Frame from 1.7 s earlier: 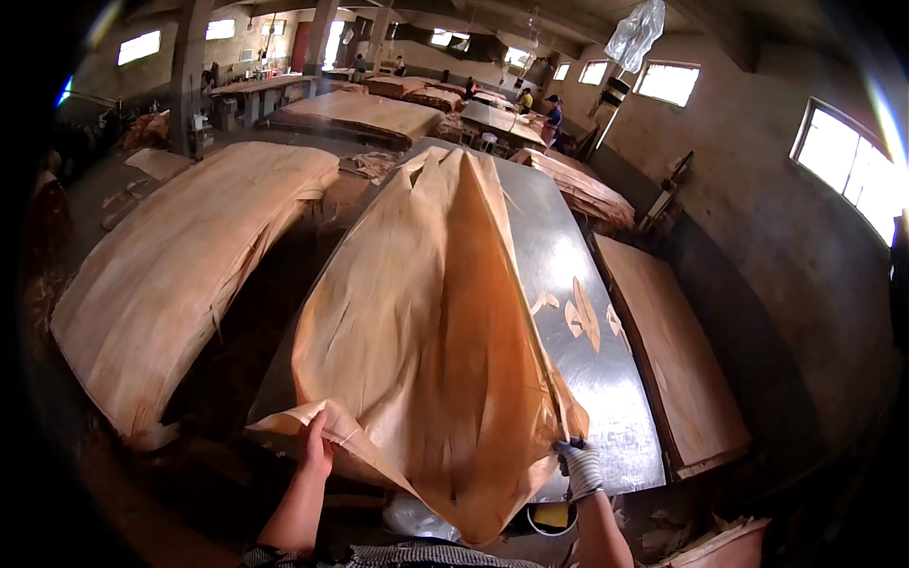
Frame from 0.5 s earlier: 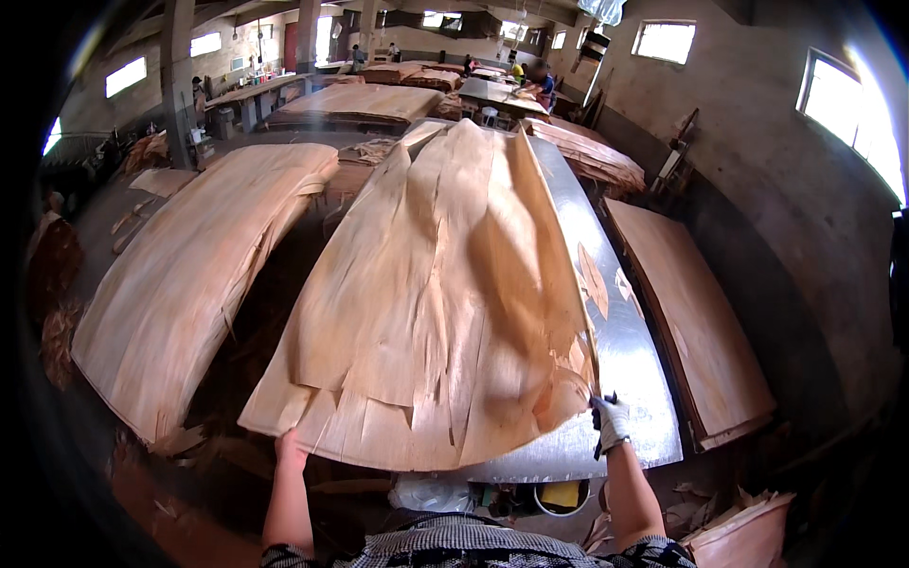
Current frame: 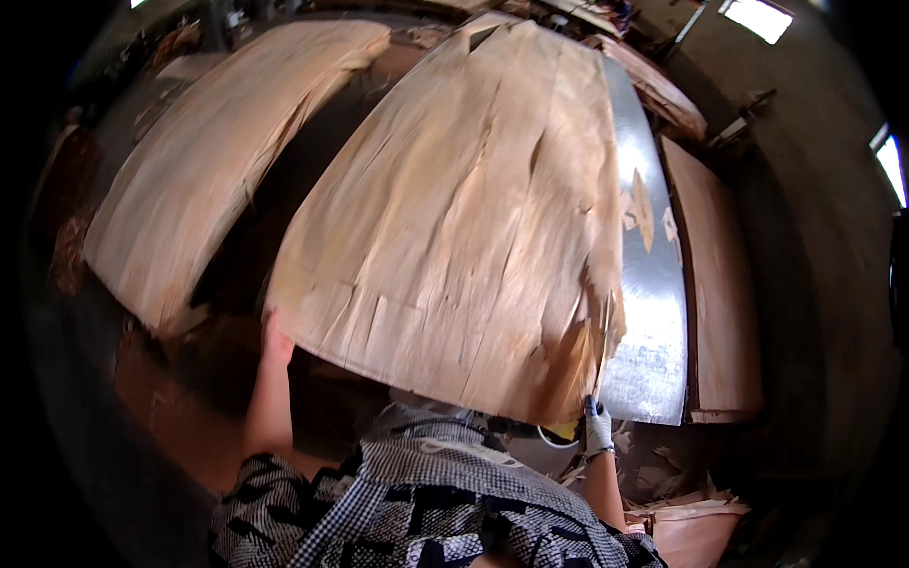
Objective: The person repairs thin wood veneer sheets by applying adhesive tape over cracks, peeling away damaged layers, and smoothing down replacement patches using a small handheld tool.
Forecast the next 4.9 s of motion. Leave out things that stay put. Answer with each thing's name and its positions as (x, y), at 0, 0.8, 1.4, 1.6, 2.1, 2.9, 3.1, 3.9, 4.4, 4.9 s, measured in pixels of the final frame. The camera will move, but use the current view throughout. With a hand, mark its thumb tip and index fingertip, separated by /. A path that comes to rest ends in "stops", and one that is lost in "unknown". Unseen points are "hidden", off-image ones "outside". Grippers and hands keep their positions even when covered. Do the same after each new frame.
large cracked wood veneer sheet: (469, 213) (475, 197) (490, 173) (485, 170) (477, 184) (492, 190) (492, 189) (492, 189) (506, 209) (524, 219)
long bamboo stick: hidden hidden hidden hidden hidden (609, 305) (586, 295) (625, 329) (630, 329) (603, 404)
left hand: (266, 309)/(274, 300) (309, 299)/(299, 285) (317, 273)/(309, 261) (315, 265)/(310, 254) (313, 300)/(294, 262) (276, 305)/(281, 310) (280, 314)/(270, 307) (417, 344)/(409, 310) (487, 378)/(490, 344) (490, 375)/(493, 342)
right hand: (581, 394)/(580, 402) (569, 405)/(588, 393) (580, 379)/(595, 364) (577, 366)/(590, 353) (588, 420)/(590, 419) (575, 473)/(569, 466) (550, 417)/(553, 418) (585, 443)/(586, 444) (599, 421)/(598, 429) (585, 431)/(584, 439)

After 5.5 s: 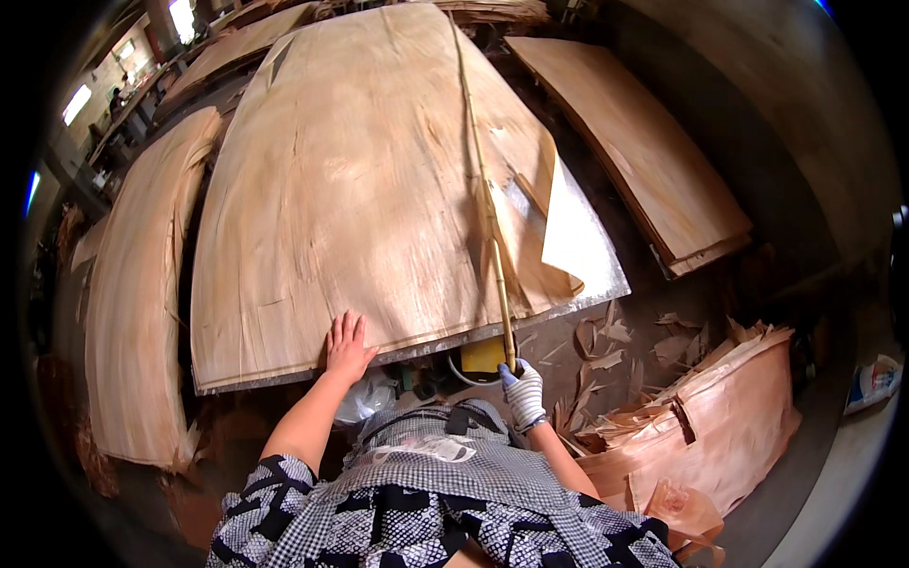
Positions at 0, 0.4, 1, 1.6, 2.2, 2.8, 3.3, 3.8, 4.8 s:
large cracked wood veneer sheet: (369, 185) (390, 180) (390, 180) (390, 180) (395, 170) (379, 212) stops
long bamboo stick: (483, 177) (514, 155) (400, 158) (379, 169) (387, 161) (384, 171) (349, 222) stops
strip of white adhesive tape: hidden hidden hidden hidden hidden hidden hidden (361, 407) (428, 399)
right hand: (500, 366)/(502, 370) (558, 341)/(566, 339) (453, 354)/(461, 348) (600, 288)/(596, 270) (619, 263)/(622, 263) (577, 290)/(568, 277) (487, 400)/(482, 390) (447, 458)/(438, 441) (448, 426)/(440, 416)

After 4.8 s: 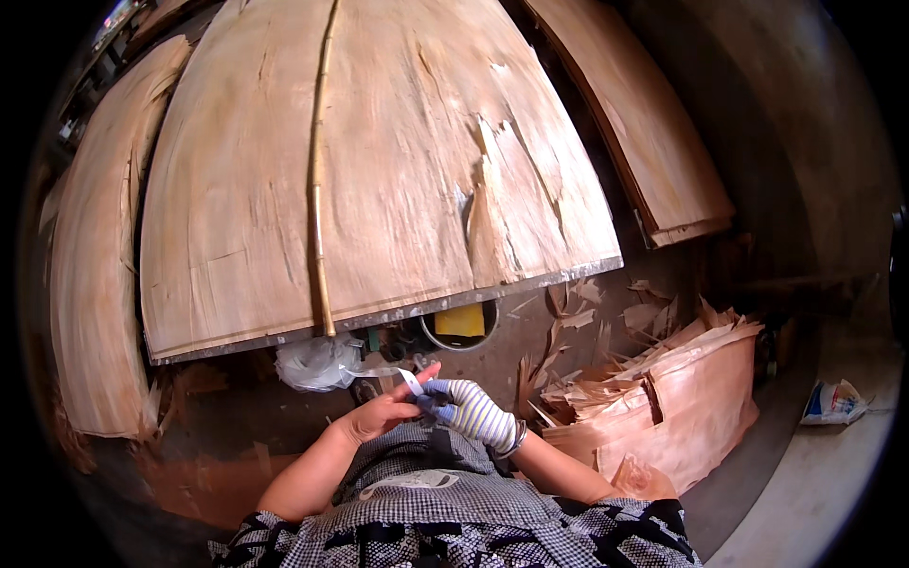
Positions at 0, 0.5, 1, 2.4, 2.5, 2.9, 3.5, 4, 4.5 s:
strip of white adhesive tape: (402, 375) (449, 354) (533, 338) (648, 234) (650, 214) (625, 188) (585, 164) (554, 154) (558, 159)
small dark cutting tool: (438, 405) (484, 382) (603, 361) (683, 232) (671, 215) (642, 186) (549, 138) (545, 145) (546, 148)
left hand: (422, 411)/(435, 370) (468, 381)/(467, 365) (463, 365)/(465, 323) (532, 194)/(515, 165) (532, 196)/(515, 168) (523, 188)/(518, 161) (519, 181)/(512, 158) (517, 180)/(509, 156) (515, 171)/(509, 147)
right hand: (424, 408)/(415, 394) (466, 353)/(461, 355) (597, 350)/(604, 352) (685, 206)/(684, 201) (665, 192)/(662, 187) (635, 180)/(630, 176) (545, 134)/(540, 134) (520, 129)/(516, 132) (516, 131)/(512, 134)

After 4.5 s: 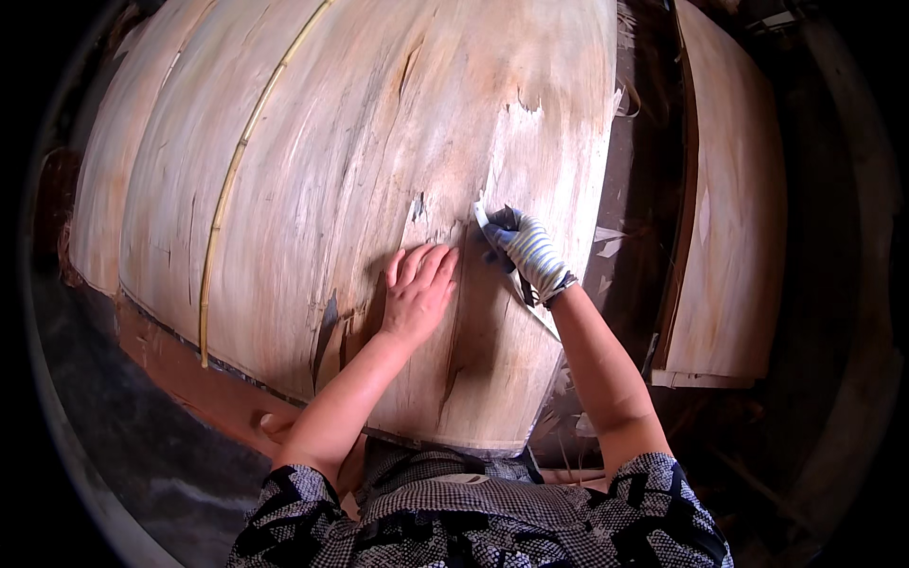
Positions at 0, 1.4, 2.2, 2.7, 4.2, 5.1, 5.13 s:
strip of white adhesive tape: (523, 298) (566, 210) (589, 251) (489, 407) (546, 373) hidden hidden
small dark cutting tool: (517, 273) (545, 151) (591, 217) (509, 415) (563, 374) hidden hidden
left hand: (449, 288)/(454, 254) (485, 156)/(481, 130) (457, 160)/(463, 132) (437, 414)/(434, 380) (375, 349)/(374, 322) (251, 457)/(237, 443) (248, 454)/(235, 439)
right hand: (485, 228)/(483, 228) (535, 137)/(532, 136) (594, 225)/(594, 218) (505, 415)/(507, 410) (561, 375)/(556, 368) (292, 434)/(292, 425) (281, 427)/(281, 418)

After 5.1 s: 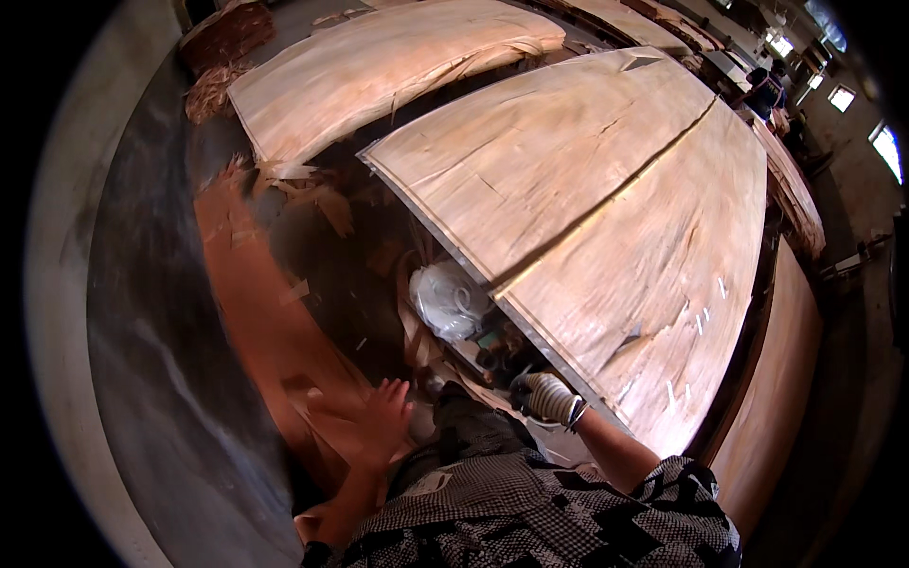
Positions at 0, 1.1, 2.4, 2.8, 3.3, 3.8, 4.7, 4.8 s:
strip of white adhesive tape: hidden (414, 187) (448, 238) (424, 213) (398, 186) (404, 110) (491, 44) (496, 39)
small dark cutting tool: hidden (425, 165) (471, 220) (474, 225) (405, 196) (401, 118) (495, 47) (502, 43)
left hand: (409, 405)/(405, 383) (404, 159)/(415, 139) (461, 204)/(482, 197) (447, 174)/(462, 169) (380, 160)/(395, 153) (342, 109)/(350, 105) (390, 84)/(388, 88) (401, 80)/(399, 84)
right hand: (513, 395)/(512, 389) (424, 161)/(425, 167) (475, 218)/(478, 223) (474, 222)/(472, 221) (400, 194)/(403, 193) (400, 114)/(401, 117) (495, 46)/(496, 47) (502, 42)/(503, 43)

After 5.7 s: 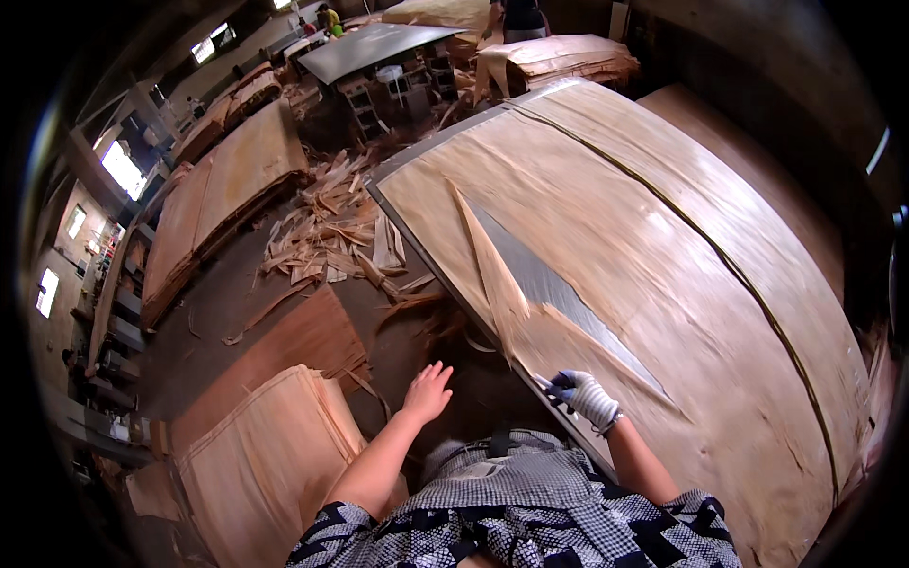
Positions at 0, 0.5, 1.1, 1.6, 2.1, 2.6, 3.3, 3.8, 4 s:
large cracked wood veneer sheet: (653, 270) (653, 270) (653, 270) (653, 270) (653, 270) (582, 245) (609, 264) (637, 282) (636, 285)
strip of white adhesive tape: (543, 382) (481, 309) (530, 276) (522, 284) (530, 284) (527, 371) (564, 426) (525, 412) (524, 417)
small dark cutting tool: (558, 393) (485, 325) (513, 308) (517, 307) (525, 301) (518, 385) (547, 443) (507, 428) (504, 431)
left hand: (447, 393)/(448, 369) (453, 282)/(458, 256) (465, 256)/(475, 232) (474, 245)/(485, 225) (490, 279)/(510, 264) (560, 338)/(572, 339) (580, 378)/(569, 377) (586, 353)/(598, 354) (576, 345)/(602, 341)
right hand: (548, 393)/(548, 395) (481, 317)/(479, 320) (525, 281)/(526, 284) (519, 288)/(521, 288) (527, 286)/(531, 289) (524, 368)/(524, 374) (553, 433)/(554, 432) (517, 419)/(517, 419) (515, 423)/(514, 423)

